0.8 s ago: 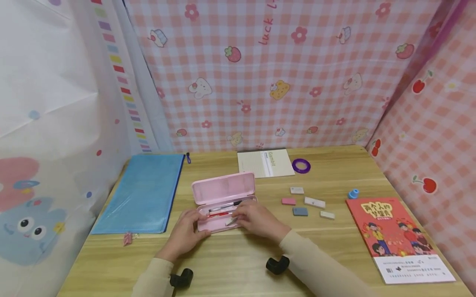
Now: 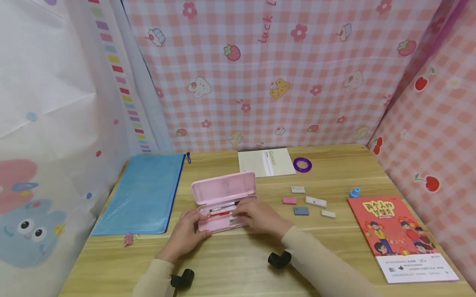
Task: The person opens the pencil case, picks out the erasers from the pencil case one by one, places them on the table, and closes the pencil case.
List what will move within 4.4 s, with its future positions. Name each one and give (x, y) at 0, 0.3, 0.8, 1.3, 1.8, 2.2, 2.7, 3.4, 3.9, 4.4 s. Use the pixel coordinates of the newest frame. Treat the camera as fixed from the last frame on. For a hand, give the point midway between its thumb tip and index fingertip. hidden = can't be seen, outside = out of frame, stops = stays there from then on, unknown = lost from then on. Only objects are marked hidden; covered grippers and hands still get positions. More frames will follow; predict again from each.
small white eraser: (234, 220) (283, 196) (322, 191) stops
left hand: (209, 222) (210, 222) (210, 222) (210, 222) (210, 222) (210, 222) (196, 209) (197, 190) (203, 198) (215, 214)
right hand: (235, 213) (280, 193) (318, 188) (317, 189) (315, 189) (315, 189) (310, 180) (253, 176) (254, 187) (250, 206)

